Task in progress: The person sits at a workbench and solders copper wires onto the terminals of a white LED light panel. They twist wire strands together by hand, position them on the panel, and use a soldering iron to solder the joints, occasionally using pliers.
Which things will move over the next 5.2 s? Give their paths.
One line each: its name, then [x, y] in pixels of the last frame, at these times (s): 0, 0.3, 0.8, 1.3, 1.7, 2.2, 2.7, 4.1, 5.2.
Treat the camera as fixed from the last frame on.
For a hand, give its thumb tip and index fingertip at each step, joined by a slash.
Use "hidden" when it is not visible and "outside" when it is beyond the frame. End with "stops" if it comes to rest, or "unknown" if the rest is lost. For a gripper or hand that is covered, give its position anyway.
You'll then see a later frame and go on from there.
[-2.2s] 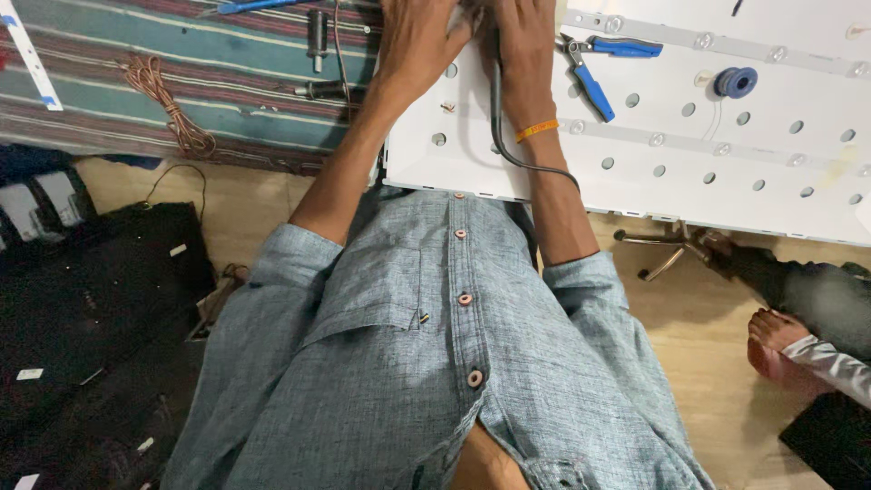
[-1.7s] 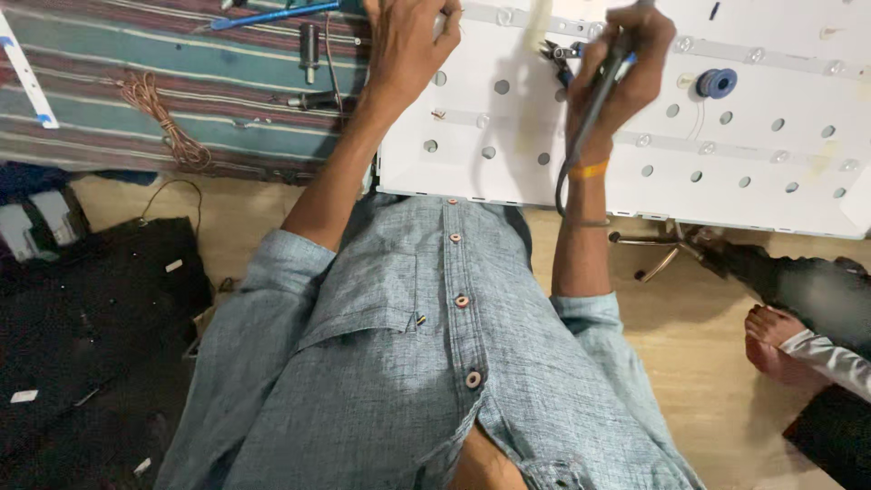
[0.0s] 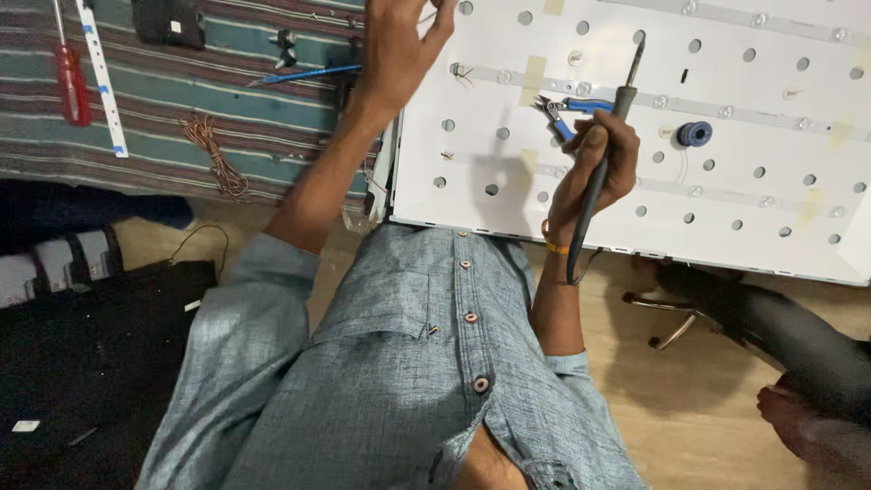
grey soldering iron: [611, 133] [545, 89] [529, 114] [527, 121] [531, 129] [536, 127] [508, 143] [518, 169] [510, 165]
right hand: [594, 125]/[595, 113] [495, 92]/[532, 77] [477, 116]/[520, 100] [477, 136]/[518, 124] [481, 143]/[523, 126] [485, 138]/[529, 140] [468, 128]/[497, 153] [507, 164]/[525, 148] [498, 159]/[515, 150]

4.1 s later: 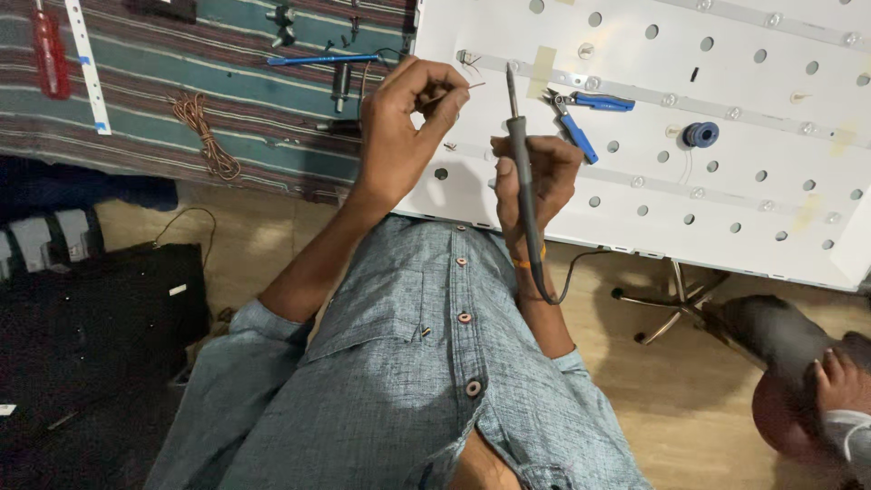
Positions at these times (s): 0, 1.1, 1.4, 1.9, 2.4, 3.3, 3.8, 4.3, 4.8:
grey soldering iron: [521, 163] [512, 159] [534, 140] [515, 131] [621, 92] [518, 129] [517, 164] [513, 170] [510, 168]
left hand: [462, 93]/[458, 89] [474, 91]/[468, 92] [478, 104]/[470, 100] [478, 121]/[473, 110] [437, 103]/[432, 100] [419, 88]/[419, 59] [467, 107]/[466, 100] [478, 110]/[472, 106] [475, 107]/[470, 105]
right hand: [510, 157]/[530, 141] [501, 152]/[519, 144] [509, 137]/[523, 123] [494, 120]/[505, 113] [590, 75]/[609, 69] [499, 118]/[500, 100] [504, 154]/[522, 138] [500, 161]/[514, 144] [496, 161]/[510, 143]

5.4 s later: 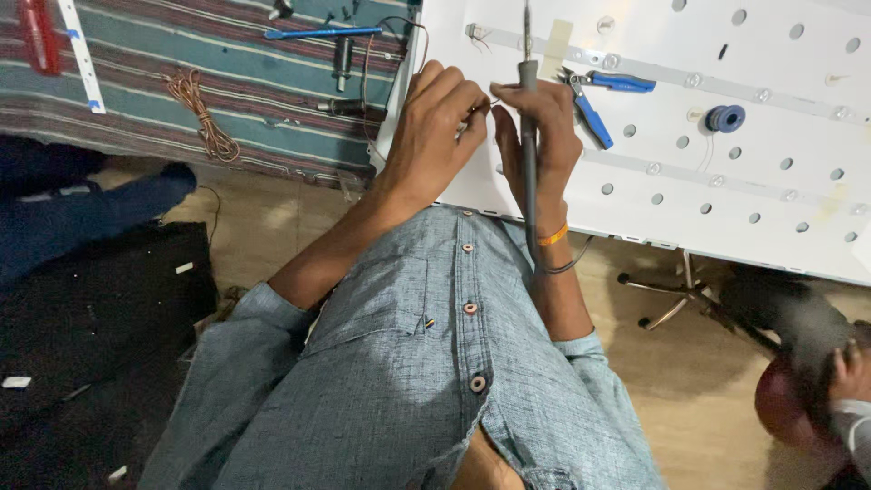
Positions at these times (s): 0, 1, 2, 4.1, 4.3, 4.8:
grey soldering iron: [528, 114] outside [714, 116] hidden hidden hidden
thin brown wire: [380, 23] hidden [522, 177] [561, 142] [535, 169] [573, 121]
left hand: [478, 113]/[475, 109] [379, 67]/[375, 60] [593, 13]/[604, 8] [517, 75]/[518, 69] [543, 107]/[542, 99] [493, 100]/[504, 102]
right hand: [506, 108]/[511, 95] outside [739, 95]/[728, 69] outside [549, 116]/[546, 81] [505, 127]/[500, 121]

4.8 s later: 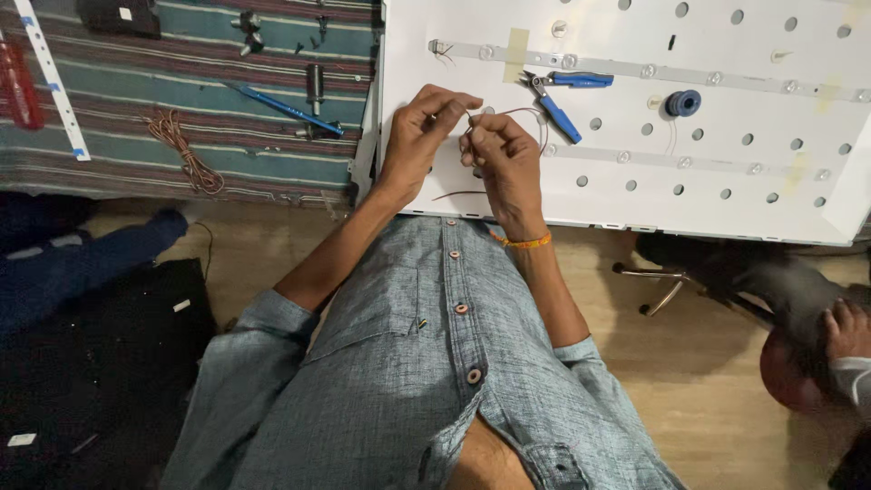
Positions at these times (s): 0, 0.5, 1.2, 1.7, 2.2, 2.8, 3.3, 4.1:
thin brown wire: [542, 120] [538, 113] [543, 115] [535, 109] stops
left hand: [463, 108]/[475, 108] [442, 19]/[454, 8] [437, 53]/[428, 56] [436, 49]/[440, 54] [438, 51]/[443, 51] [435, 52]/[442, 51] [435, 43]/[440, 56] [436, 52]/[440, 53]
right hand: [479, 132]/[473, 127] [505, 119]/[502, 117] [465, 91]/[466, 91] [447, 60]/[450, 63] stops

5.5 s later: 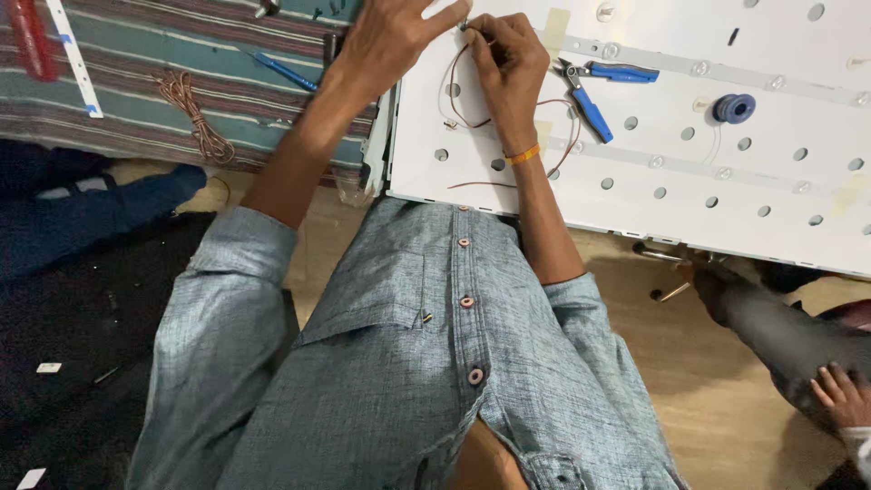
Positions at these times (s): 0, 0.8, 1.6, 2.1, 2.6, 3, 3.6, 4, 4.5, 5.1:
left hand: [435, 17]/[458, 0] [452, 27]/[466, 11] [445, 24]/[462, 15] [471, 19]/[460, 14] [443, 29]/[461, 11] [477, 22]/[457, 21] [450, 32]/[459, 16] outside [454, 24]/[462, 19] [470, 17]/[453, 24]

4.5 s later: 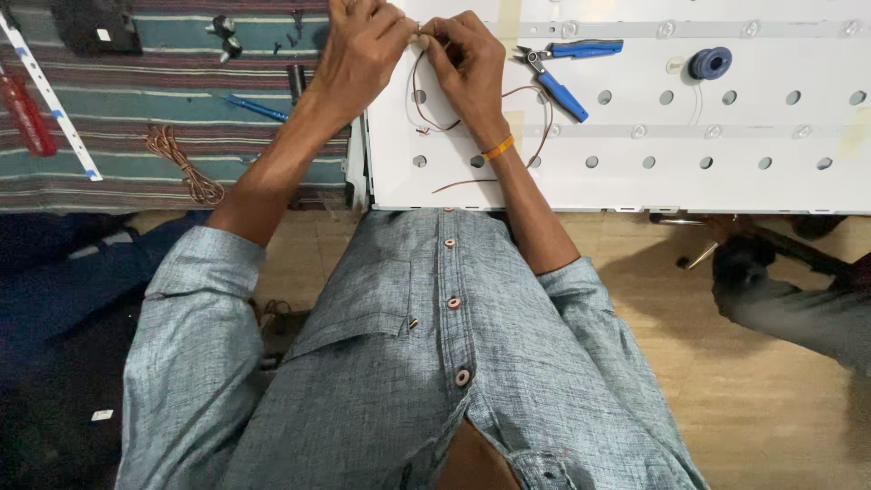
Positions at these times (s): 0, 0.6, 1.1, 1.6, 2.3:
left hand: [405, 33]/[411, 27] [417, 24]/[403, 34] [411, 34]/[408, 30] [425, 36]/[434, 15] [413, 10]/[397, 6]
right hand: [427, 38]/[426, 25] [426, 39]/[427, 26] [442, 46]/[439, 43] [423, 49]/[446, 27] [412, 41]/[425, 7]

